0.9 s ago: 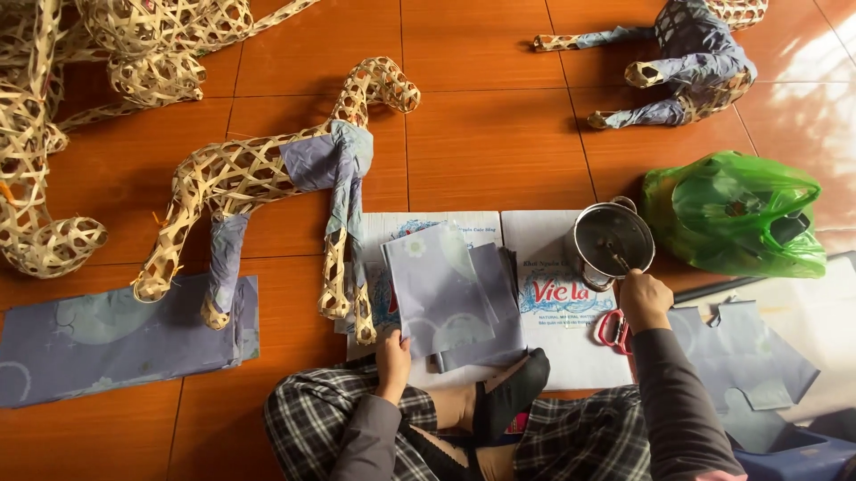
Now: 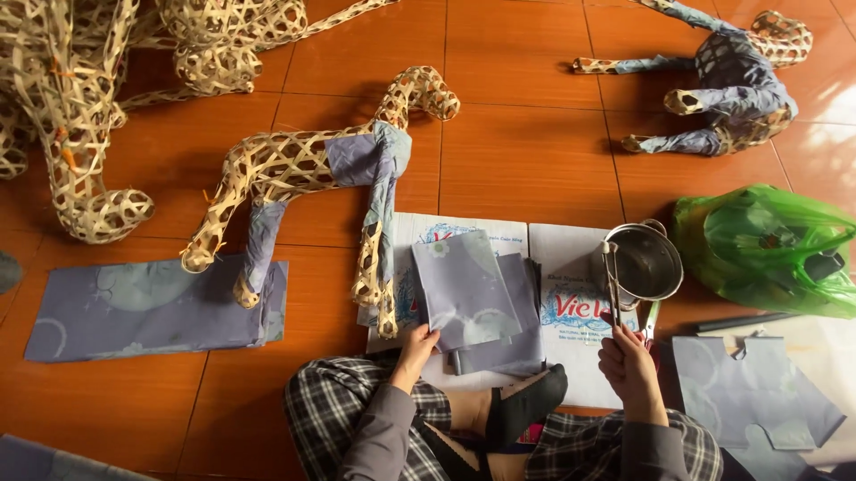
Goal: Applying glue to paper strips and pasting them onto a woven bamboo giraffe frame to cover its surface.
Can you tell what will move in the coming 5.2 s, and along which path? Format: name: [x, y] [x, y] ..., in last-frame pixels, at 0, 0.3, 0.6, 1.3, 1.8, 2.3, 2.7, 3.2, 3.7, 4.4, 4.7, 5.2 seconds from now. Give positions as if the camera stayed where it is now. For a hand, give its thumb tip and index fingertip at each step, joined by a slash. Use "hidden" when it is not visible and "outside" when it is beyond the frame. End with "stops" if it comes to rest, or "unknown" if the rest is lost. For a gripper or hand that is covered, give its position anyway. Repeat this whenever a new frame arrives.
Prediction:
glue brush: [614, 287] [521, 321] [471, 286] [474, 360] [517, 345] [465, 270] [455, 353] [476, 306] [478, 255] [382, 249] [387, 243] [626, 269]
left hand: [439, 330]/[430, 336] [441, 330]/[445, 326] [440, 329]/[442, 328] [431, 321]/[434, 323] [441, 332]/[438, 325] [439, 334]/[437, 329] [436, 324]/[434, 326] [432, 327]/[433, 331] [436, 331]/[437, 334] [434, 325]/[438, 327] [432, 325]/[438, 328] [433, 325]/[430, 330]
right hand: [610, 330]/[614, 336] [546, 368]/[540, 342] [499, 328]/[485, 299] [504, 409]/[495, 374] [540, 403]/[533, 363] [487, 319]/[479, 288] [476, 405]/[472, 372] [498, 351]/[493, 321] [479, 291]/[479, 268] [402, 284]/[394, 258] [403, 272]/[395, 251] [617, 305]/[620, 296]

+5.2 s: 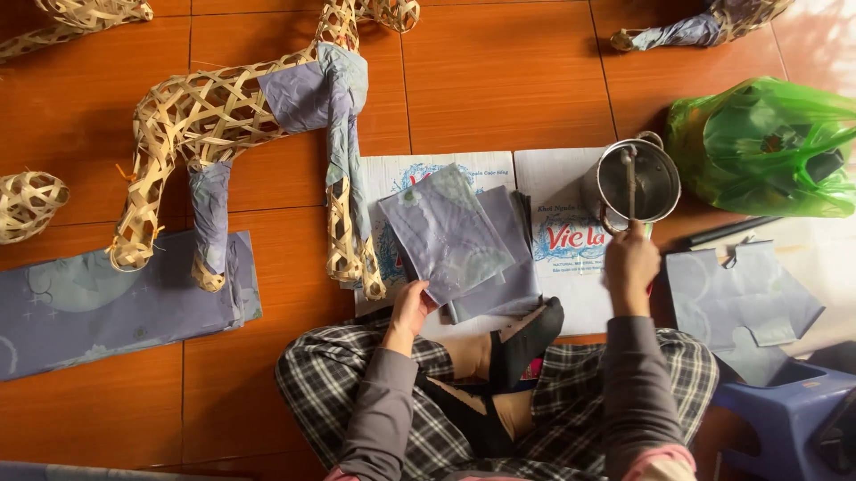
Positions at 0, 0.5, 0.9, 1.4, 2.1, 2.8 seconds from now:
glue brush: [631, 192] [645, 221] stops
blue-grey patterned paper sheet: [445, 234] [451, 238] [490, 265] [547, 288] [562, 265] [494, 244]
woven bamboo giraffe frame, partly papered: [250, 106] [250, 106] [250, 106] [281, 85] [377, 108] [394, 113]
left hand: [429, 278]/[427, 284] [438, 282]/[437, 289] [204, 302]/[213, 298] [146, 224]/[160, 214] [388, 271]/[384, 272] [451, 299]/[455, 296]
right hand: [623, 232]/[626, 221] [463, 300]/[448, 283] [547, 269]/[546, 271] [616, 285]/[614, 289] [612, 253]/[603, 244] [465, 319]/[460, 300]

